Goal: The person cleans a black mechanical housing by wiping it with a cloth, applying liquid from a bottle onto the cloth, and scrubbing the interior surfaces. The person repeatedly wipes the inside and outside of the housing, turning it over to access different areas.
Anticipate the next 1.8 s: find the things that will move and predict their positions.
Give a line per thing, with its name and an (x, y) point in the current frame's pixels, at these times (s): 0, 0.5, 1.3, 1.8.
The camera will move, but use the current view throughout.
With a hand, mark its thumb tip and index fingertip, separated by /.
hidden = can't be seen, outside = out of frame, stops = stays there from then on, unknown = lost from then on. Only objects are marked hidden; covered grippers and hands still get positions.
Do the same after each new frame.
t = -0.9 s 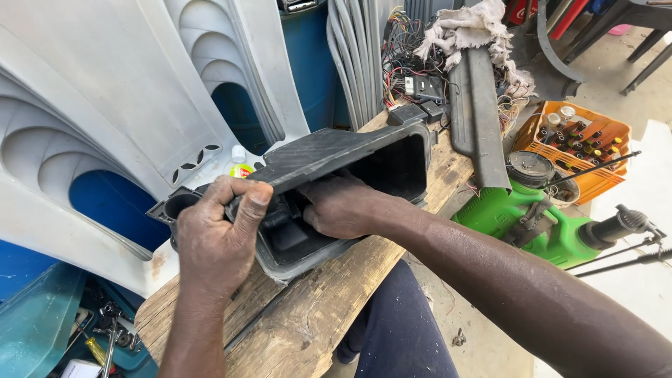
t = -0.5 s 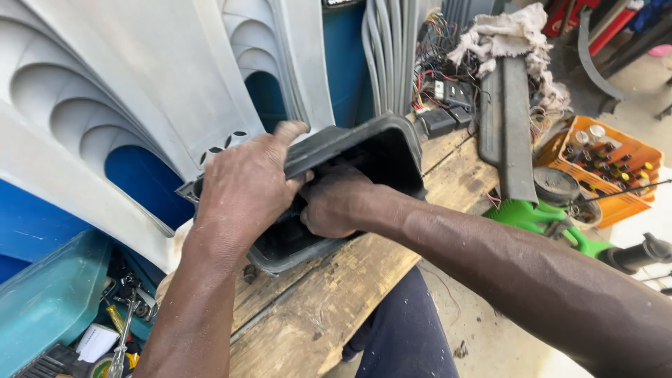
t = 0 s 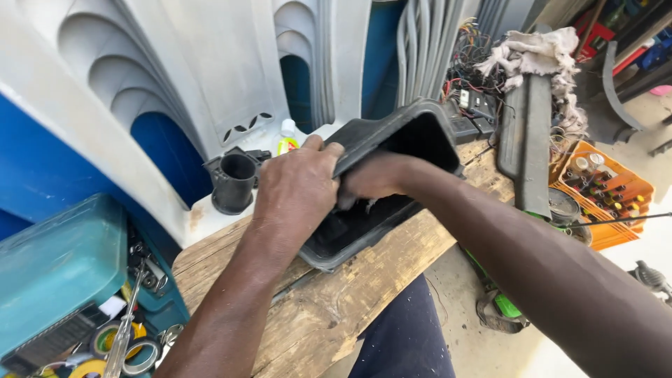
black plastic housing: (370, 178) (360, 184) (361, 187) (354, 192)
small grey wiping cloth: (352, 200) (357, 185) (358, 181) (358, 179)
left hand: (332, 170)/(338, 154) (325, 172)/(328, 156) (315, 171)/(326, 156) (310, 176)/(322, 161)
right hand: (357, 186)/(356, 183) (358, 182)/(367, 186) (319, 188)/(330, 188) (359, 170)/(375, 176)

